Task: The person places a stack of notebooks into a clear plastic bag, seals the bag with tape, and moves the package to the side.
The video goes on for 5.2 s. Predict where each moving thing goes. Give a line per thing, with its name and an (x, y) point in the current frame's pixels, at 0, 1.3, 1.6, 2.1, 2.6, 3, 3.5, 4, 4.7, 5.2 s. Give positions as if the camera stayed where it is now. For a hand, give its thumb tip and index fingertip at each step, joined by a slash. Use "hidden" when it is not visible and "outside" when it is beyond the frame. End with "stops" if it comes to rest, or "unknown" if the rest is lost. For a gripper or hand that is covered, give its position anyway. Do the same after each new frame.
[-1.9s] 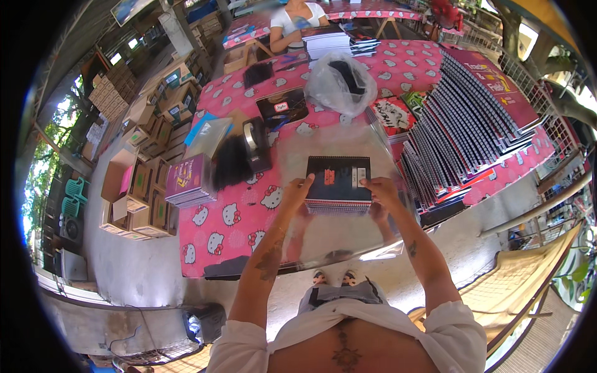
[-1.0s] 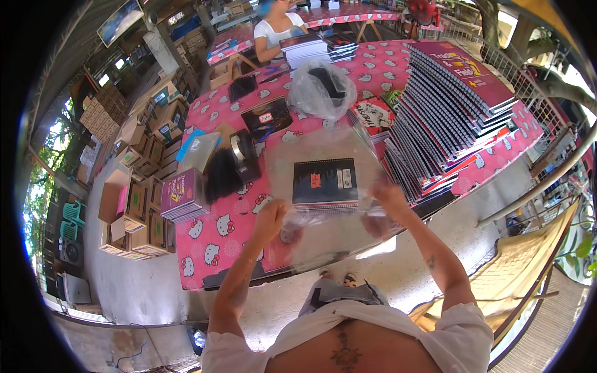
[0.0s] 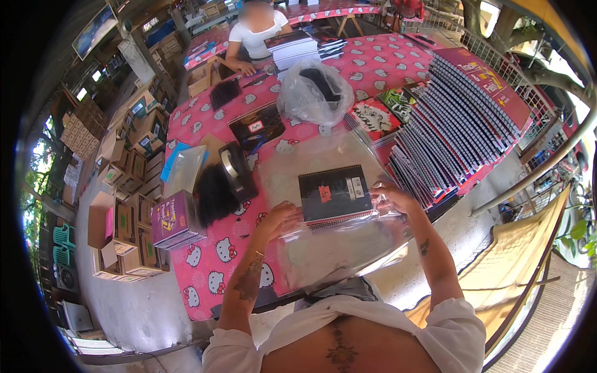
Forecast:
left hand: (294, 207)/(295, 209) (320, 154)/(318, 143) (328, 162)/(326, 154) (334, 197)/(336, 191) (342, 199)/(343, 186) (332, 201)/(334, 192) (335, 211)/(334, 206) (308, 210)/(308, 206) (233, 202)/(233, 203) (336, 199)/(324, 206)
right hand: (371, 192)/(372, 193) (330, 235)/(328, 212) (331, 234)/(328, 210) (328, 233)/(326, 209) (370, 154)/(367, 144) (391, 184)/(393, 172) (343, 228)/(340, 205) (356, 224)/(349, 201) (353, 223)/(348, 203) (349, 225)/(345, 205)

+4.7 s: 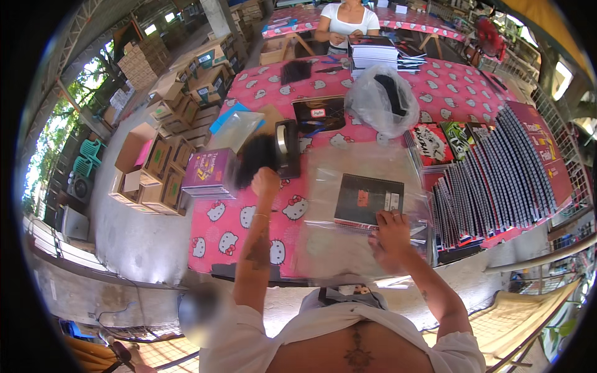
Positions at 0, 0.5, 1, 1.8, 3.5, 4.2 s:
stack of spiral notebooks: (369, 201) (368, 202) (369, 201) (367, 203) (357, 199) (362, 200)
clear plastic bag: (369, 201) (368, 204) (369, 201) (367, 187) (355, 183) (364, 188)
left hand: (272, 175)/(272, 176) (370, 207)/(356, 209) (376, 235)/(379, 221) (317, 163)/(324, 149) (335, 161)/(341, 144) (376, 177)/(384, 153)
right hand: (377, 235)/(380, 215) (373, 235)/(377, 216) (377, 176)/(380, 170) (403, 187)/(401, 170) (337, 188)/(339, 167) (374, 213)/(366, 194)

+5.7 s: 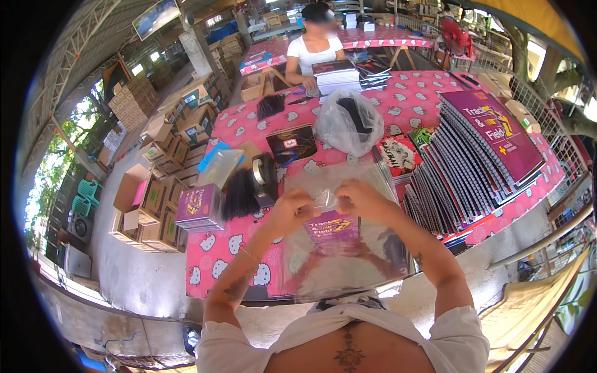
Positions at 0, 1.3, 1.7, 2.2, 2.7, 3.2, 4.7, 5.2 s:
clear plastic bag: (329, 211) (331, 211) (332, 211) (332, 211) (328, 213) (333, 226) (328, 222) (331, 218)
left hand: (315, 211)/(315, 195) (254, 198)/(256, 196) (259, 181)/(258, 183) (268, 183)/(264, 183) (322, 199)/(318, 200) (344, 216)/(336, 191) (257, 202)/(255, 199) (301, 199)/(306, 196)
right hand: (341, 211)/(341, 199) (339, 194)/(338, 183) (341, 193)/(340, 181) (342, 194)/(340, 182) (335, 194)/(334, 179) (340, 241)/(333, 215) (312, 221)/(310, 204) (319, 224)/(314, 204)

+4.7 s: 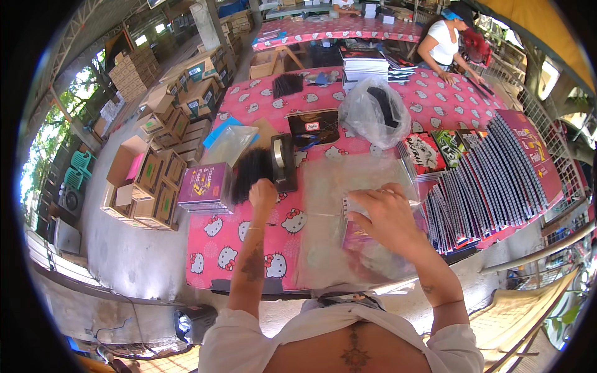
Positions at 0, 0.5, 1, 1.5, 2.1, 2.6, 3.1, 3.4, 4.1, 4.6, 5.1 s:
stack of spiral notebooks: (371, 224) (381, 226) (391, 221) (391, 222) (397, 226) (384, 227) (384, 227) (378, 221) (374, 224) (373, 224) (352, 209)
clear plastic bag: (371, 219) (379, 215) (393, 212) (392, 215) (398, 218) (385, 218) (384, 221) (378, 215) (374, 220) (374, 220) (351, 207)
left hand: (269, 186)/(267, 182) (341, 191)/(347, 188) (370, 193)/(377, 191) (371, 198)/(378, 196) (373, 224)/(382, 211) (352, 208)/(355, 194) (361, 213)/(365, 197) (361, 201)/(359, 188) (269, 187)/(271, 187) (357, 203)/(357, 201) (338, 225)/(325, 198)
right hand: (354, 216)/(353, 197) (360, 220)/(356, 198) (397, 235)/(396, 205) (385, 242)/(375, 216) (373, 198)/(369, 179) (388, 215)/(377, 188) (381, 214)/(381, 206) (383, 202)/(383, 190) (376, 203)/(370, 196) (380, 205)/(380, 174) (368, 212)/(383, 170)

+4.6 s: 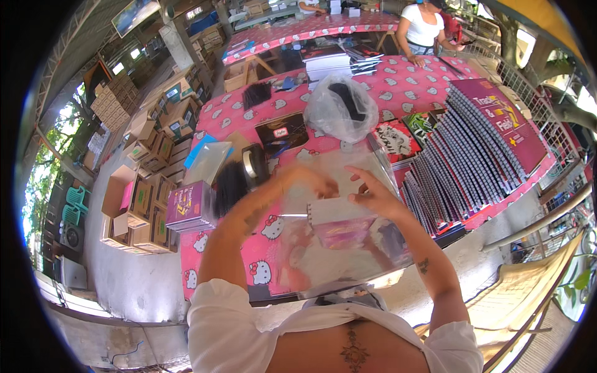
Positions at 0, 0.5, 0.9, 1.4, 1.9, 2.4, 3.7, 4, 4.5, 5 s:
stack of spiral notebooks: (341, 221) (324, 206) (174, 196) (182, 196) stops
clear plastic bag: (341, 217) (323, 204) (174, 196) (182, 196) stops
stack of spiral notebooks: (499, 120) (499, 120) (499, 120) (499, 120) (499, 120) (499, 120) (499, 120) (499, 120) (504, 122) (449, 187)
left hand: (332, 201)/(333, 200) (313, 225)/(299, 201) (166, 202)/(165, 204) (176, 206)/(172, 215) (302, 226)/(309, 207) (365, 240)/(381, 226) (485, 371)/(493, 362) (497, 176)/(517, 119) (494, 164)/(504, 98) (366, 180)/(333, 137)
right hand: (351, 201)/(347, 171) (337, 210)/(348, 166) outside outside outside outside (419, 284)/(412, 281) (527, 180)/(539, 153) (529, 135)/(535, 119) (505, 229)/(541, 123)

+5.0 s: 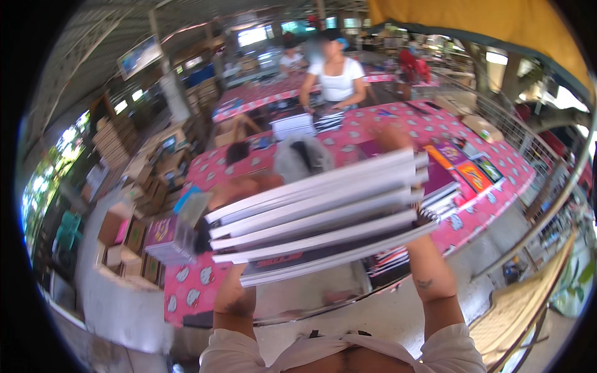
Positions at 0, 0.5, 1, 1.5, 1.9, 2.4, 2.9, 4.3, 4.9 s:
stack of spiral notebooks: (319, 213) (185, 282) (196, 290) (188, 287) (190, 286) (275, 268) (295, 257) stops
clear plastic bag: (303, 287) (303, 287) (303, 287) (303, 287) (303, 287) (303, 287) (303, 287) (248, 238) (262, 218)
left hand: (244, 209)/(232, 185) (184, 299)/(176, 285) (198, 306)/(183, 288) (175, 286)/(157, 265) (193, 297)/(178, 277) (257, 262)/(259, 265) (283, 253)/(265, 257) (248, 256)/(249, 255) (278, 216)/(279, 213)
right hand: (351, 236)/(393, 135) (195, 288)/(195, 260) (201, 298)/(199, 266) (201, 294)/(201, 267) (196, 294)/(194, 269) (291, 264)/(301, 259) (311, 255)/(321, 259) (340, 260)/(340, 255) (280, 287)/(282, 268)

